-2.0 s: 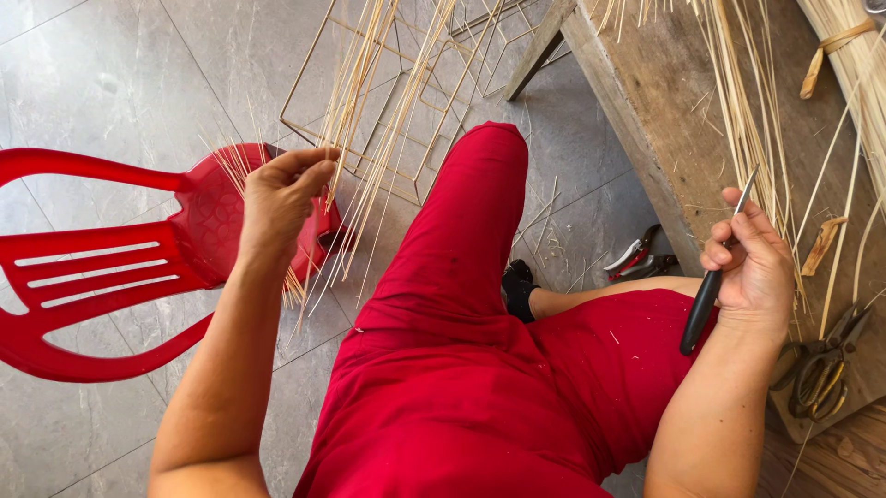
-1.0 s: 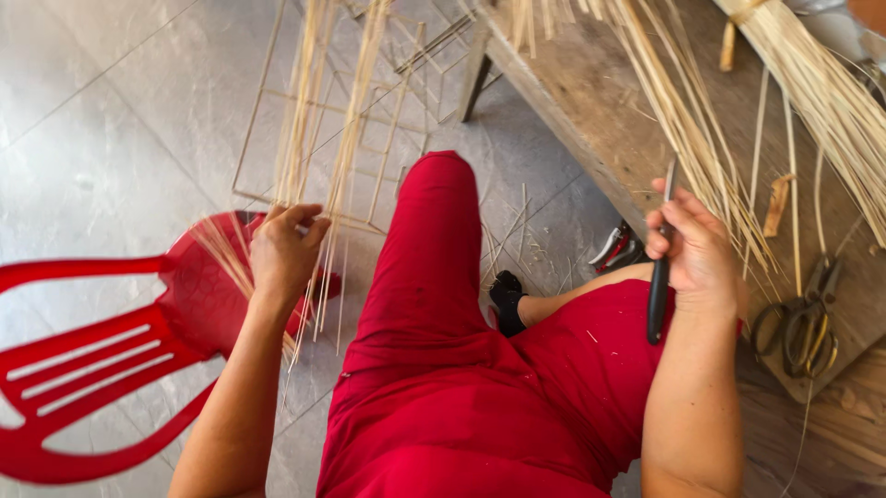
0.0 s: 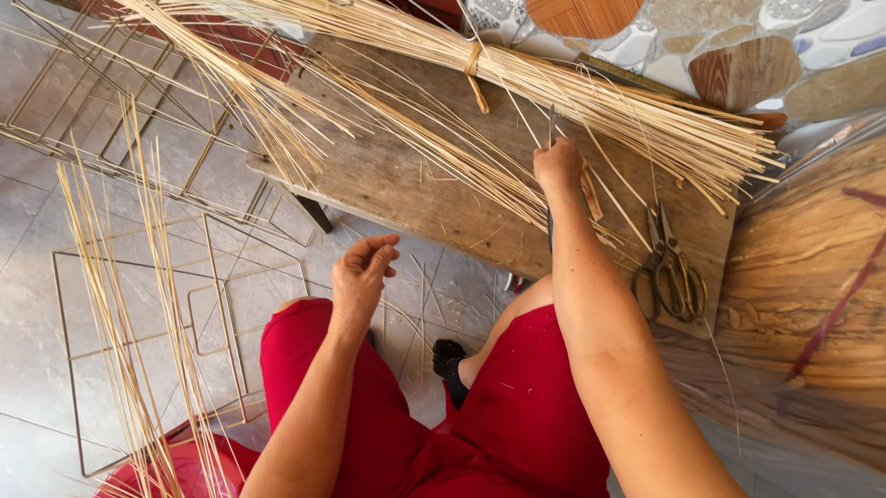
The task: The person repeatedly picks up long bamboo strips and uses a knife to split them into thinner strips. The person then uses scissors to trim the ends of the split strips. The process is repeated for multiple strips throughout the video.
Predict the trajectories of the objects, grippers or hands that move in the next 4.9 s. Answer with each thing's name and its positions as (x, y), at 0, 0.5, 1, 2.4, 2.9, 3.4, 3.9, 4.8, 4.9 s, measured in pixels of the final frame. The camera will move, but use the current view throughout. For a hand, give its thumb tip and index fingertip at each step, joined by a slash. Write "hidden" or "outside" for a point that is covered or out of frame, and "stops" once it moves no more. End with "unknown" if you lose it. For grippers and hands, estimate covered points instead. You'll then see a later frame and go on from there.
black-handled knife: (551, 173) (639, 163) (645, 159) (466, 319) (463, 409) outside outside outside outside
thin bamboo strip: (509, 94) (635, 92) (580, 144) (437, 316) (438, 426) outside outside outside outside
left hand: (389, 247)/(395, 239) (408, 230)/(414, 222) (416, 229)/(418, 212) (419, 374)/(430, 358) (391, 451)/(411, 424) outside outside outside outside
right hand: (539, 141)/(545, 143) (639, 88)/(640, 93) (620, 115)/(620, 124) (433, 300)/(432, 306) (446, 400)/(411, 361) outside/(429, 491) outside/(453, 493) (472, 482)/(453, 462) (466, 496)/(448, 478)

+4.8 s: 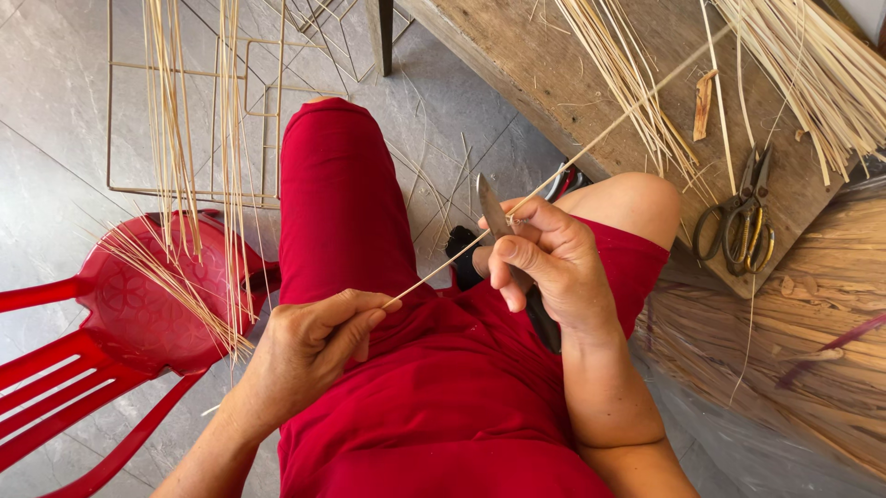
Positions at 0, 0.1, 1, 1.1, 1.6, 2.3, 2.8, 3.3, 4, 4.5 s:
black-handled knife: (516, 264) (509, 268) (545, 224) (557, 213) (604, 190) (534, 214) (508, 226) (510, 230) (486, 236) (542, 224)
thin bamboo strip: (491, 228) (484, 233) (446, 238) (444, 238) (376, 278) (303, 164) hidden hidden (452, 146) (451, 157)
left hand: (377, 310)/(392, 298) (377, 302)/(395, 288) (356, 303)/(369, 289) (348, 306)/(362, 290) (309, 326)/(324, 306) (253, 287)/(276, 270) unknown
right hand: (504, 239)/(489, 222) (494, 248)/(479, 233) (535, 194)/(518, 180) (548, 182)/(533, 168) (606, 144)/(587, 135) (518, 166)/(511, 127) (478, 184)/(469, 161) (475, 187)/(467, 152) (474, 197)/(453, 130) (541, 195)/(516, 128)

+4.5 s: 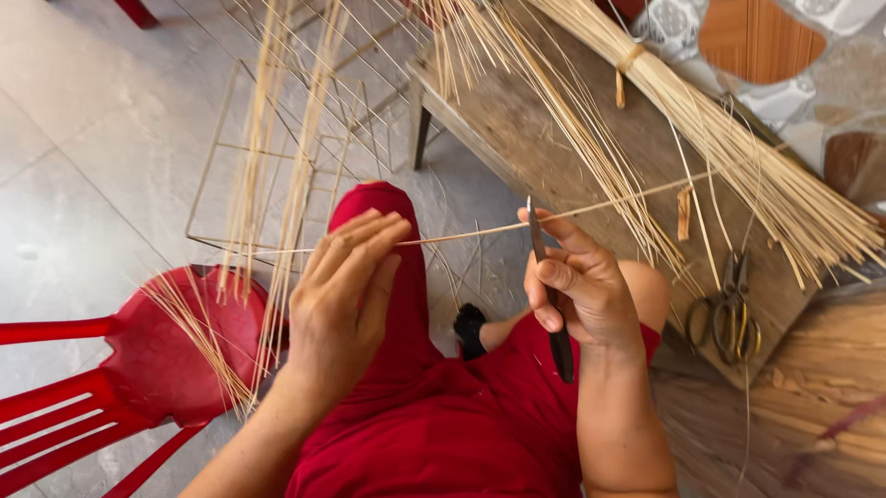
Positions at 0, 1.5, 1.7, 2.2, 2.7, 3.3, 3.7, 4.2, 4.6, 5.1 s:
black-handled knife: (548, 290) (478, 316) (481, 312) (502, 281) (516, 294) (520, 286) (493, 299) (510, 286) (533, 264) (561, 245)
thin bamboo strip: (478, 232) (452, 285) (464, 274) (449, 254) (438, 291) (403, 311) (410, 301) (425, 299) (404, 306) (370, 321)
left hand: (392, 259)/(399, 234) (420, 309)/(431, 303) (417, 314)/(426, 309) (403, 293)/(407, 295) (434, 303)/(444, 296) (428, 298)/(432, 303) (431, 286)/(438, 289) (409, 315)/(418, 313) (383, 325)/(394, 321) (345, 341)/(357, 337)
right hand: (548, 267)/(530, 215) (462, 301)/(446, 272) (464, 297)/(446, 278) (483, 246)/(466, 231) (502, 255)/(482, 242) (506, 243)/(486, 234) (468, 267)/(450, 252) (494, 258)/(478, 244) (524, 232)/(508, 221) (560, 209)/(543, 199)

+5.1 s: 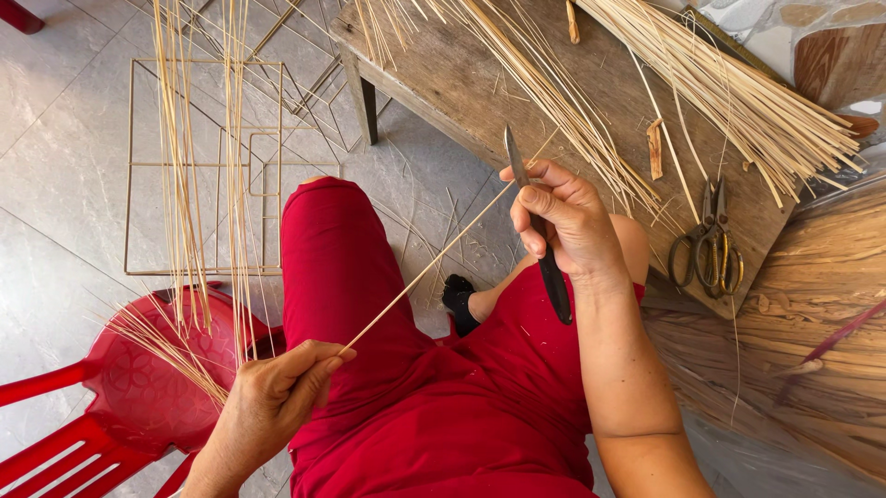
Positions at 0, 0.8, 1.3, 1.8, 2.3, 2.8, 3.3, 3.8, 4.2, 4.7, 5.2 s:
black-handled knife: (537, 225) (467, 273) (487, 234) (485, 233) (521, 188) (618, 125) (605, 111) (669, 92) (679, 55) (721, 40) (716, 71)
thin bamboo strip: (353, 342) (409, 261) (193, 145) (195, 123) hidden hidden hidden hidden hidden hidden hidden
thin bamboo strip: hidden hidden hidden hidden hidden hidden hidden (648, 46) (659, 23) (705, 21) (686, 31)
left hand: (332, 363)/(344, 356) (382, 300)/(396, 295) (201, 157)/(207, 148) (235, 126)/(217, 110) (361, 135)/(368, 120) (409, 115)/(416, 107) (407, 105)/(413, 97) (406, 117)/(413, 109) stops
right hand: (530, 188)/(511, 178) (450, 243)/(422, 215) (467, 191)/(450, 178) (463, 191)/(448, 184) (529, 127)/(505, 133) (588, 91)/(589, 91) (586, 83)/(587, 86) (650, 53)/(649, 54) (662, 25)/(667, 14) outside (690, 28)/(691, 16)

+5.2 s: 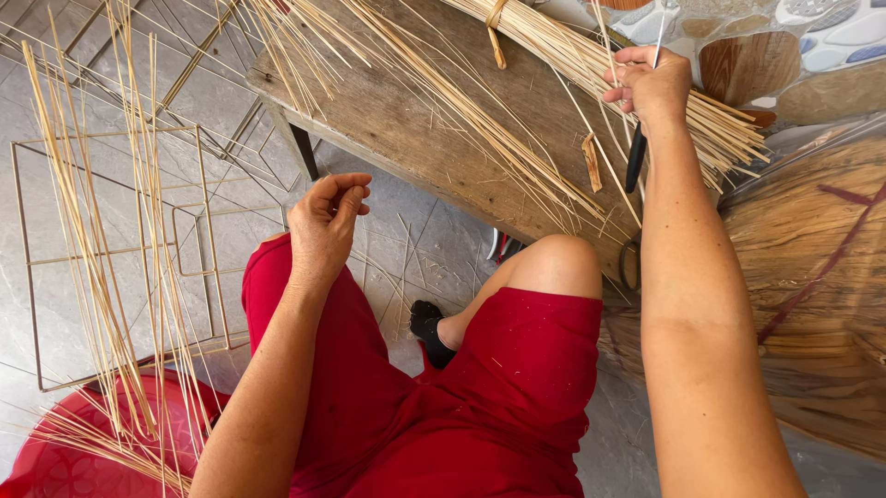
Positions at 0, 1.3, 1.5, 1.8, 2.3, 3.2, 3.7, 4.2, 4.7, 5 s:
black-handled knife: (645, 104) (478, 250) (488, 329) (572, 262) (560, 243) (536, 297) (482, 329) (474, 328) stops
thin bamboo strip: (613, 69) (399, 198) (382, 216) (440, 280) (417, 353) (387, 323) (268, 346) (93, 316) (108, 311) (95, 323)
left hand: (361, 189)/(366, 180) (408, 247)/(416, 247) (379, 270)/(390, 266) (382, 373)/(392, 362) (351, 436)/(362, 422) (365, 389)/(374, 385) (260, 365)/(268, 353) (93, 324)/(101, 319) (103, 316)/(105, 314) (86, 323)/(93, 321)
right hand: (616, 66)/(615, 55) (459, 195)/(439, 201) (470, 276)/(439, 281) (571, 222)/(531, 213) (564, 201)/(542, 194) (547, 249)/(483, 242) (448, 311)/(418, 286) (434, 303)/(413, 294) stops

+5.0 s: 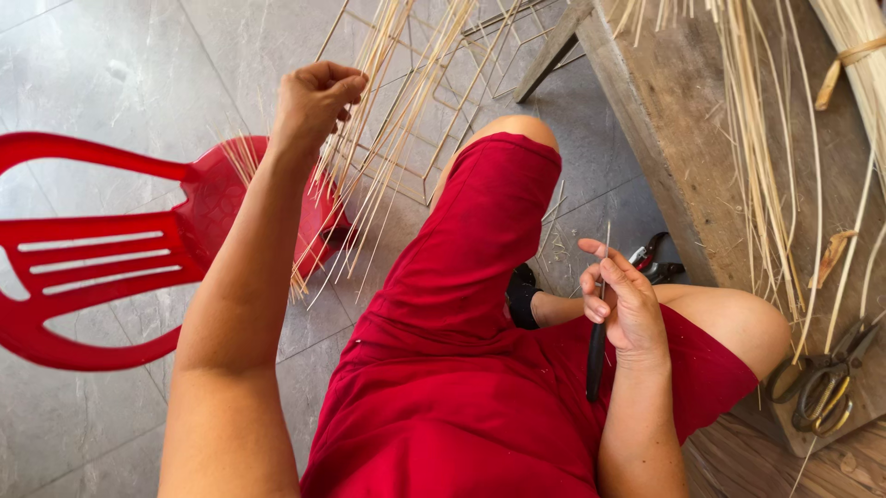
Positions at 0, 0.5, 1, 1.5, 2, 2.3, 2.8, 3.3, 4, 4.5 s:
black-handled knife: (599, 314) (764, 250) stops
brass-handled scissors: (835, 379) (835, 379) (835, 379) (832, 384) (830, 387) (851, 392) (853, 338) (812, 290) (702, 238) (713, 238)
thin bamboo strip: (364, 83) (578, 182) (600, 221) (617, 225) (601, 240) (592, 234) (589, 236) (529, 231) (351, 59) hidden
left hand: (361, 78)/(362, 81) (475, 229)/(476, 223) (477, 257)/(484, 251) (474, 266)/(487, 260) (473, 278)/(482, 272) (463, 272)/(472, 266) (441, 275)/(450, 267) (421, 262)/(424, 255) (341, 62)/(338, 60) (361, 69)/(352, 38)
right hand: (608, 260)/(585, 244) (771, 190)/(784, 166) (861, 270)/(879, 257) (802, 398)/(850, 406) (817, 394)/(838, 406) (852, 397)/outside (828, 366)/(817, 312) (799, 306)/(770, 279) (703, 246)/(676, 233) (715, 253)/(685, 229)

